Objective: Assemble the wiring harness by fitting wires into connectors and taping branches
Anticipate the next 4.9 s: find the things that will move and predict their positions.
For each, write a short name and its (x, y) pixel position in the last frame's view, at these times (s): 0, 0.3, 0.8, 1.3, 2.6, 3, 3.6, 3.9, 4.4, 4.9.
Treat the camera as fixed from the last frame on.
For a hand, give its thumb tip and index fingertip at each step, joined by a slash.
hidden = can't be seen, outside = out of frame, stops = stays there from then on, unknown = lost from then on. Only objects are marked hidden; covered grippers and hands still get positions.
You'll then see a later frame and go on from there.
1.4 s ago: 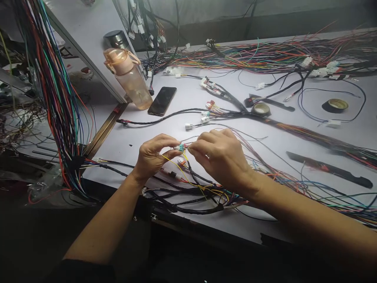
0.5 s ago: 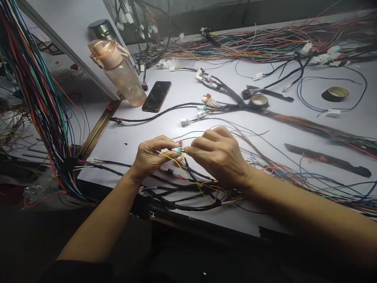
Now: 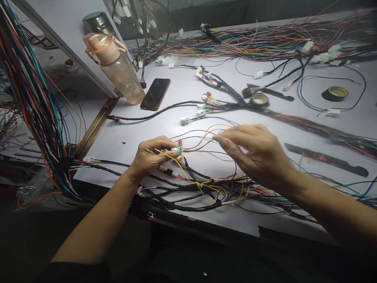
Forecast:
thin white wire: (221, 144) (226, 154) (212, 148) (211, 149) (221, 153) stops
left hand: (180, 155)/(179, 149) (178, 153)/(178, 148) (173, 148)/(176, 143) (170, 152)/(174, 144) unknown
right hand: (220, 142)/(215, 144) (226, 155)/(220, 151) (235, 144)/(218, 142) (234, 144)/(218, 144) (209, 93)/(203, 97) (209, 94)/(203, 93) (206, 104)/(204, 99) (206, 102)/(204, 103) (205, 105)/(204, 105) (237, 64)/(229, 73)

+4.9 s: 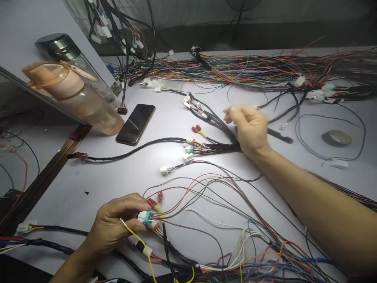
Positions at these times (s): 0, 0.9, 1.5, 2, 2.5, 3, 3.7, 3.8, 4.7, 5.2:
white and teal connector with loose wires: (146, 218) (146, 217) (144, 219) (148, 219) (149, 220) (146, 230) (151, 229) (152, 229) (156, 230) (160, 230)
thin white wire: (216, 223) (216, 223) (216, 223) (216, 223) (190, 220) (165, 216) (164, 219) (165, 220) (167, 220) (169, 225)
left hand: (146, 223)/(148, 209) (146, 221)/(147, 209) (147, 221)/(148, 208) (150, 228)/(151, 212) (151, 229)/(151, 215) (148, 241)/(148, 228) (154, 238)/(153, 226) (155, 237)/(154, 226) (159, 240)/(157, 227) (160, 240)/(161, 226)
right hand: (230, 110)/(221, 115) (202, 151)/(200, 151) (201, 151)/(198, 151) (199, 153)/(199, 152) (185, 222)/(185, 210) (159, 237)/(164, 234) (165, 235)/(166, 234) (165, 235)/(168, 235) (167, 234)/(171, 229) (171, 234)/(175, 234)

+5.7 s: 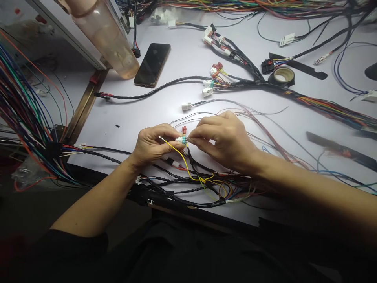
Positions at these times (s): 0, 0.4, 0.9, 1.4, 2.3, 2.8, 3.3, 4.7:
white and teal connector with loose wires: (182, 140) (183, 141) (182, 141) (169, 124) (166, 122) stops
left hand: (184, 146)/(183, 138) (185, 146)/(183, 139) (184, 147)/(183, 139) (173, 129)/(173, 121) (165, 121)/(165, 117) (165, 117)/(164, 115) (164, 117)/(163, 117) (162, 119)/(167, 115)
right hand: (190, 138)/(190, 140) (192, 140)/(191, 142) (189, 141)/(187, 142) (205, 135)/(201, 117) (201, 142)/(207, 144) (224, 80)/(220, 82) (218, 75)/(219, 85) (218, 76)/(217, 85)

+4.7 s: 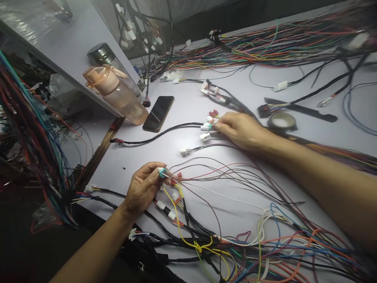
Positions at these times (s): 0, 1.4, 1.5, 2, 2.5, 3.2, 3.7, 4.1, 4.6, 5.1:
white and teal connector with loose wires: (161, 172) (158, 169) (162, 171) (167, 177) (167, 177) (167, 177) (167, 180) (165, 179) (164, 178) (158, 182)
black-taped harness with connectors: (207, 127) (209, 125) (208, 125) (210, 133) (204, 132) (205, 131) (204, 129) (203, 129) (203, 129) (201, 133)
left hand: (160, 171)/(165, 167) (163, 171)/(160, 165) (166, 175)/(163, 166) (212, 134)/(211, 129) (204, 137)/(203, 129) (205, 131)/(203, 127) (164, 188)/(171, 170) (166, 185)/(169, 175) (166, 184)/(168, 174) (161, 189)/(164, 178)
right hand: (215, 125)/(215, 131) (218, 128)/(217, 129) (217, 128)/(216, 130) (214, 132)/(214, 133) (213, 132)/(213, 133) (212, 133)/(212, 133) (214, 132)/(212, 131) (212, 132)/(214, 132) (212, 132)/(215, 131) (211, 129)/(205, 121)

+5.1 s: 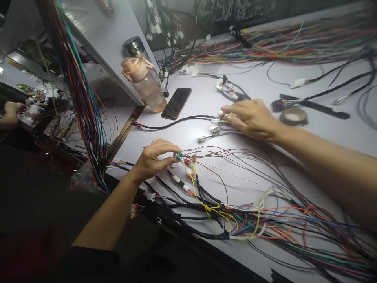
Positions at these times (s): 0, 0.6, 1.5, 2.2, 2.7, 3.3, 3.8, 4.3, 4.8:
white and teal connector with loose wires: (178, 156) (193, 151) (175, 148) (182, 146) (184, 146) (230, 195) (229, 199) (221, 190) (186, 151)
black-taped harness with connectors: (217, 120) (214, 124) (214, 124) (223, 117) (228, 112) (223, 117) (218, 124) (208, 127) (215, 121)
left hand: (180, 161)/(183, 152) (185, 172)/(186, 145) (182, 151)/(194, 156) (190, 148)/(200, 155) (195, 151)/(204, 157) (231, 208)/(239, 214) (224, 214)/(240, 220) (219, 206)/(235, 211) (196, 160)/(204, 152)
right hand: (226, 117)/(221, 110) (207, 171)/(206, 176) (225, 157)/(222, 160) (238, 114)/(235, 117) (242, 109)/(240, 112) (234, 119)/(235, 117) (230, 130)/(222, 117) (208, 135)/(210, 135) (210, 151)/(208, 152)

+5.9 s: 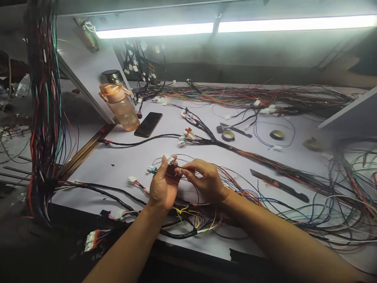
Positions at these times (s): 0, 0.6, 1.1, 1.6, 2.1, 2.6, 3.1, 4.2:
white and teal connector with loose wires: (152, 169) (153, 171) (154, 170) (152, 169) (154, 167) (157, 167) (171, 146) (173, 143)
black-taped harness with connectors: (183, 138) (183, 138) (183, 138) (183, 139) (186, 135) (185, 144) (185, 146) (188, 146)
left hand: (164, 157)/(174, 158) (165, 158)/(176, 157) (169, 157)/(176, 157) (168, 157)/(176, 158) (171, 156)/(177, 158) (173, 155)/(177, 154) (189, 143)/(188, 142) (191, 143)/(188, 141)
right hand: (183, 172)/(181, 172) (183, 172)/(183, 172) (183, 173)/(182, 171) (190, 141)/(186, 136) (189, 136)/(188, 139) (188, 141)/(189, 145) (190, 144)/(189, 148) (195, 144)/(190, 141)

